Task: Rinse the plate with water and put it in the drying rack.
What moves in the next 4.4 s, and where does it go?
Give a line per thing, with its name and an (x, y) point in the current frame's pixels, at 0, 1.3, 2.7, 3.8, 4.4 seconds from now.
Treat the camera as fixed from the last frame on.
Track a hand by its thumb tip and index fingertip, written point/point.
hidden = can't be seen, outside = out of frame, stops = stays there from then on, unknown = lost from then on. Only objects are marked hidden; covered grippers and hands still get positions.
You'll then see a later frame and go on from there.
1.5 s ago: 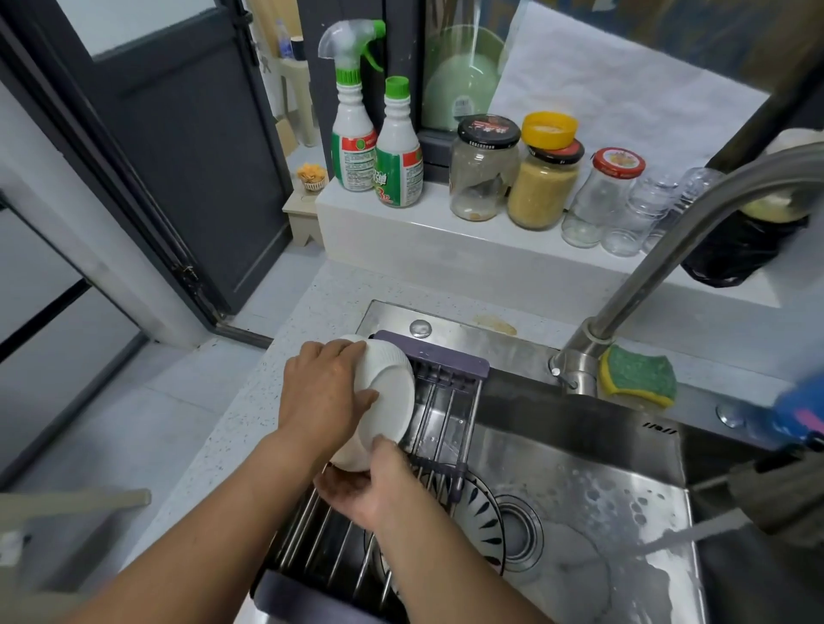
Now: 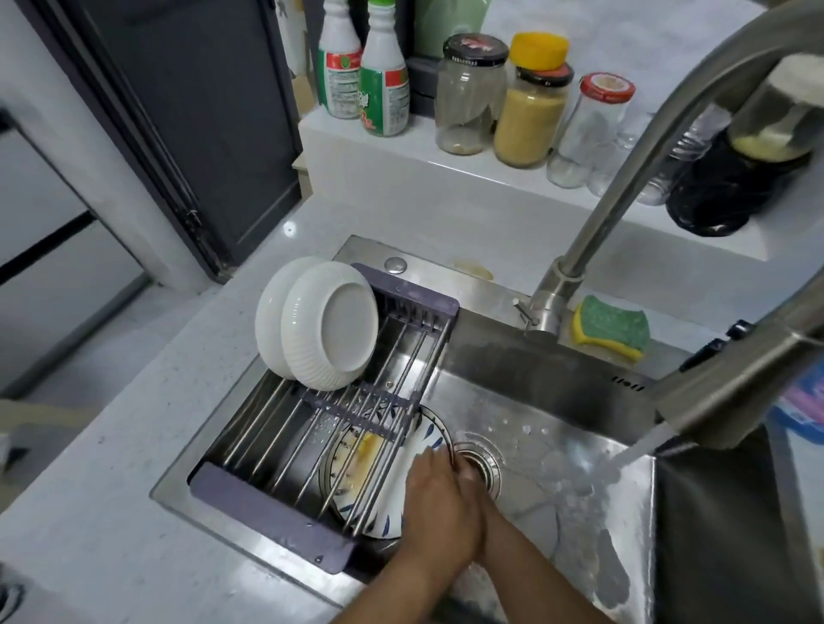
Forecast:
small white plate with blue petal rim: (384, 473) (462, 461) (549, 516) (558, 550) (568, 525)
left hand: (461, 467)/(458, 458) (487, 491)/(459, 442) (515, 534)/(489, 486) (489, 511)/(491, 503) (517, 532)/(517, 547)
right hand: (411, 468)/(412, 481) (493, 459)/(481, 459) (610, 505)/(611, 488) (621, 581)/(633, 613) (642, 566)/(638, 572)

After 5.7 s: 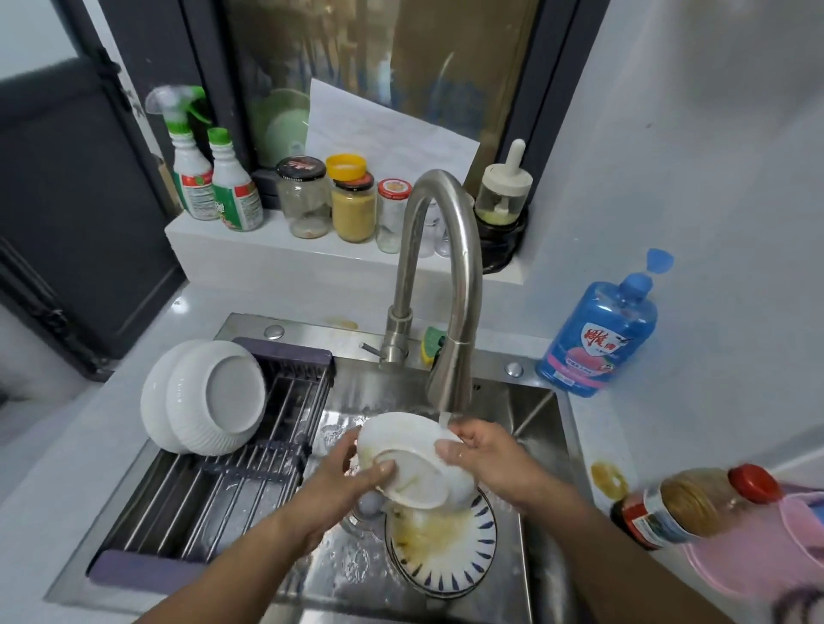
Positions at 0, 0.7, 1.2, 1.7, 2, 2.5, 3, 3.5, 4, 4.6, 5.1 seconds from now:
small white plate with blue petal rim: (415, 462) (425, 464) (426, 466) (396, 443) (406, 455) (412, 479) (407, 460) (410, 442) (405, 455) (421, 466) (412, 442)
left hand: (397, 465)/(379, 437) (420, 439)/(404, 434) (420, 424)/(433, 437) (369, 419)/(401, 432) (369, 425)/(395, 435) (402, 439)/(417, 437) (428, 486)/(431, 437) (395, 453)/(402, 424) (377, 409)/(418, 449) (385, 447)/(390, 452) (406, 477)/(407, 460)
right hand: (439, 445)/(433, 441) (458, 407)/(454, 426) (424, 401)/(427, 396) (404, 424)/(387, 429) (449, 426)/(433, 437) (398, 382)/(384, 399) (410, 397)/(414, 421) (442, 396)/(433, 418) (417, 456)/(422, 471) (464, 461)/(463, 457) (430, 460)/(437, 462)

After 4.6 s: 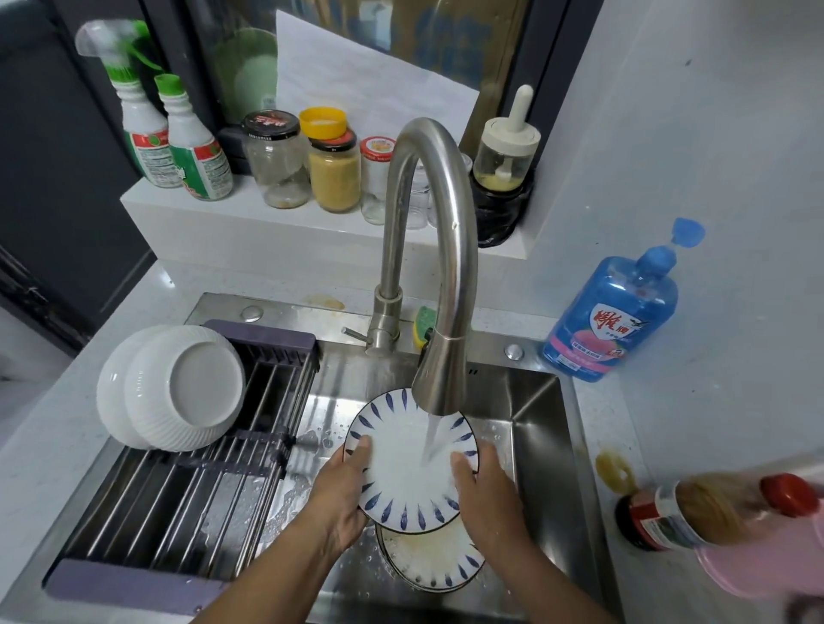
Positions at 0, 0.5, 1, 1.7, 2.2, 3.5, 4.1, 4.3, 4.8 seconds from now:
small white plate with blue petal rim: (411, 461) (402, 435) (397, 456) (395, 474) (360, 453) (201, 390) (206, 381) (208, 377) (204, 388)
left hand: (372, 441)/(378, 445) (394, 474)/(395, 455) (363, 414)/(392, 428) (358, 436)/(372, 471) (310, 401)/(336, 424) (197, 353)/(188, 338) (201, 366)/(175, 330) (211, 380)/(195, 331) (319, 411)/(334, 388)
right hand: (457, 456)/(456, 451) (421, 455)/(429, 455) (402, 435)/(414, 413) (453, 465)/(432, 452) (394, 422)/(388, 433) (204, 393)/(203, 423) (204, 382)/(216, 411) (211, 396)/(222, 402) (312, 433)/(298, 453)

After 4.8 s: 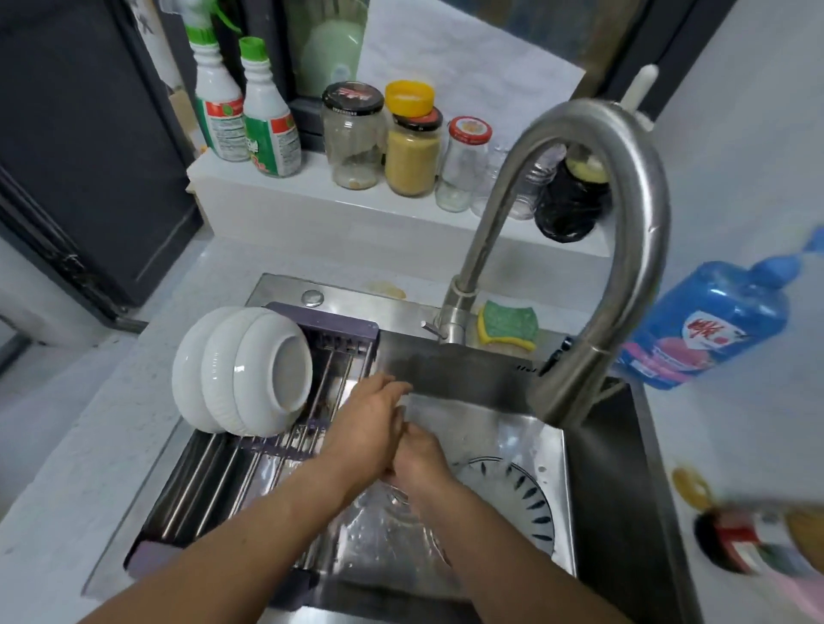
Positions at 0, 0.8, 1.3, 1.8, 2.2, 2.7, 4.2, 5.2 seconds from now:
small white plate with blue petal rim: (496, 509) (496, 509) (499, 525) (494, 508) (485, 495) (476, 463) (488, 515) (486, 481)
left hand: (396, 407)/(410, 383) (457, 482)/(466, 491) (445, 534)/(440, 523) (440, 517)/(436, 499) (453, 530)/(461, 480) (425, 460)/(447, 459) (507, 496)/(508, 475) (484, 426)/(491, 428)
right hand: (383, 427)/(369, 447) (516, 480)/(518, 497) (549, 517)/(549, 508) (543, 498)/(549, 498) (518, 473)/(502, 438) (461, 529)/(440, 490) (474, 434)/(468, 442) (486, 394)/(488, 383)

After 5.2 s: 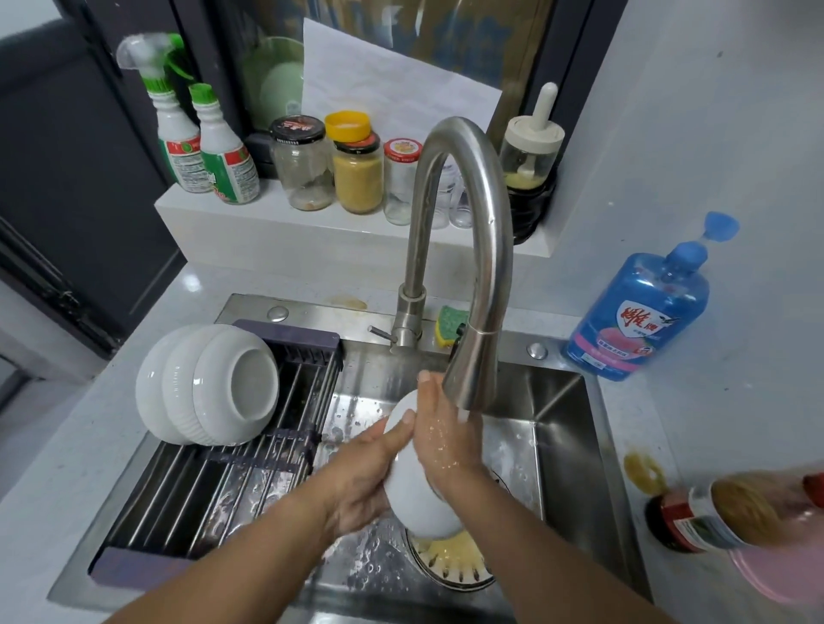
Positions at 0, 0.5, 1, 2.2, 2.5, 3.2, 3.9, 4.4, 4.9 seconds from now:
small white plate with blue petal rim: (422, 470) (399, 425) (413, 452) (426, 457) (441, 463) (419, 455) (427, 441) (428, 482) (347, 435)
left hand: (417, 417)/(430, 421) (371, 411)/(390, 424) (402, 422)/(402, 414) (400, 463)/(411, 462) (391, 429)/(416, 435) (378, 400)/(397, 405) (401, 495)/(403, 447) (380, 432)/(394, 417) (302, 441)/(311, 429)
right hand: (423, 389)/(431, 380) (384, 432)/(377, 413) (454, 414)/(453, 421) (460, 439)/(462, 468) (427, 452)/(425, 431) (472, 475)/(464, 437) (459, 450)/(460, 451) (477, 490)/(462, 502) (408, 437)/(379, 473)

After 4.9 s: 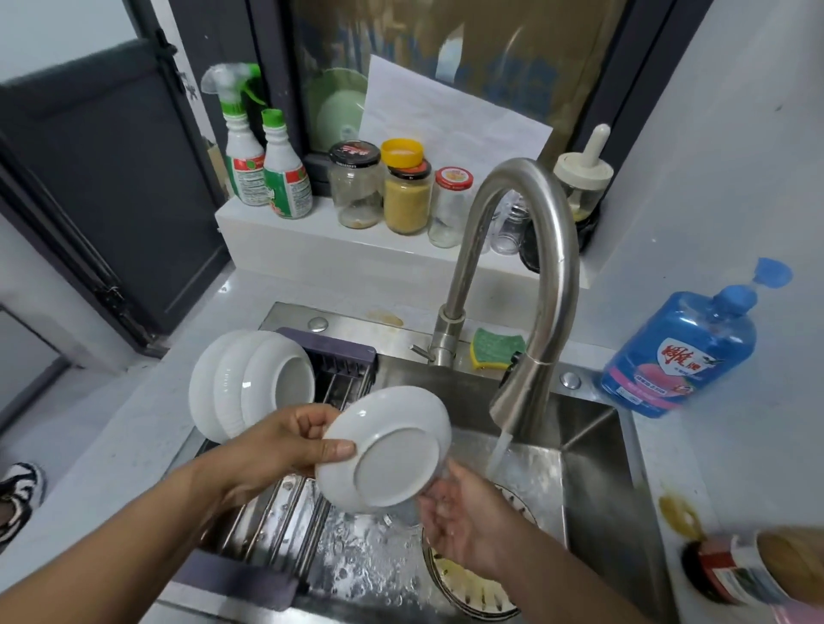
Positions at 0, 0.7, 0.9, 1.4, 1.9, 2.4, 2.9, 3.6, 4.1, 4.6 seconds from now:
small white plate with blue petal rim: (384, 449) (353, 415) (301, 382) (276, 386) stops
small white plate with blue petal rim: (478, 564) (478, 564) (478, 564) (478, 564) (478, 564) (478, 564) (478, 564) (478, 564) (478, 564) (493, 545)
left hand: (348, 451)/(355, 440) (304, 405)/(306, 392) (266, 355)/(257, 344) (273, 344)/(249, 347) (280, 355)/(257, 352) (282, 356)/(264, 339) (285, 353)/(270, 331) (411, 458)/(415, 451) (422, 484)/(433, 483) (432, 535)/(436, 533)
right hand: (442, 457)/(412, 489) (400, 424)/(412, 415) (349, 391)/(354, 390) (305, 401)/(301, 413) (301, 416)/(295, 427) (295, 421)/(302, 420) (339, 434)/(348, 433) (490, 529)/(484, 534) (512, 510)/(505, 509) (540, 550)/(542, 538)

